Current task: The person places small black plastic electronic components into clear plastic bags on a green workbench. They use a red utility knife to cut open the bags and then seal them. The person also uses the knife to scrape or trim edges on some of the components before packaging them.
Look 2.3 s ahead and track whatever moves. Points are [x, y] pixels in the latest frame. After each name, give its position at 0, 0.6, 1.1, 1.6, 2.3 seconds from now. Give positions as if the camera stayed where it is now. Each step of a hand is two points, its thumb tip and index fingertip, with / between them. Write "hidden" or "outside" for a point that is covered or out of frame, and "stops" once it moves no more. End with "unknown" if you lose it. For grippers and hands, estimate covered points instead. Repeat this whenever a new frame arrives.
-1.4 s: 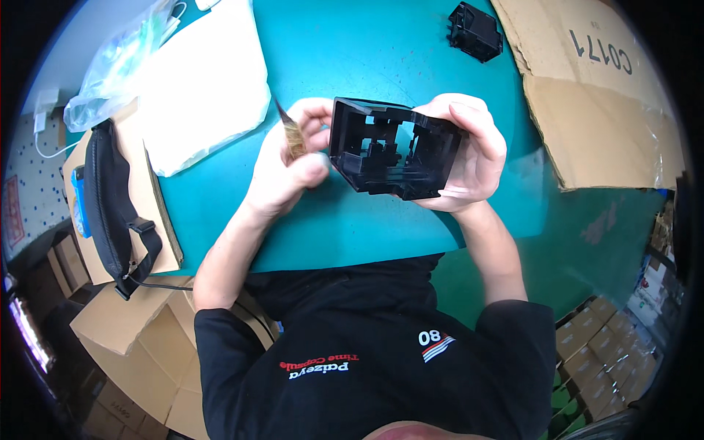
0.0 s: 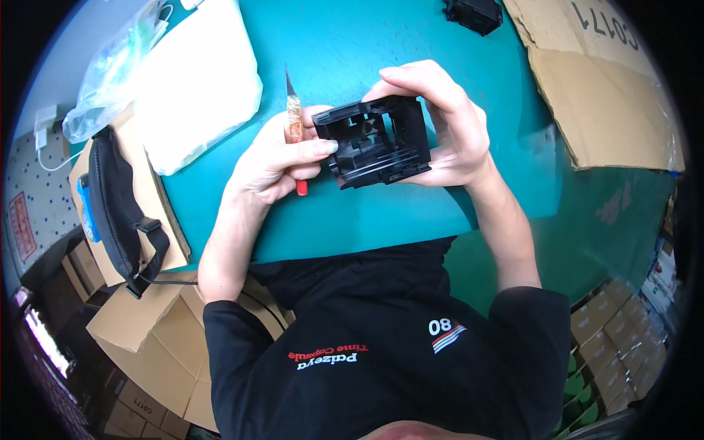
black plastic housing: [373, 142] [373, 133] [370, 137] [380, 126] [372, 130]
red utility knife with wrapped handle: [295, 131] [297, 129] [298, 130] [284, 125] [325, 158]
left hand: [332, 148]/[337, 114] [336, 144]/[342, 122] [338, 146]/[348, 124] [318, 123]/[317, 108] [351, 158]/[347, 120]
right hand: [368, 170]/[377, 77] [368, 164]/[379, 64] [363, 170]/[371, 68] [376, 160]/[394, 63] [367, 159]/[375, 85]

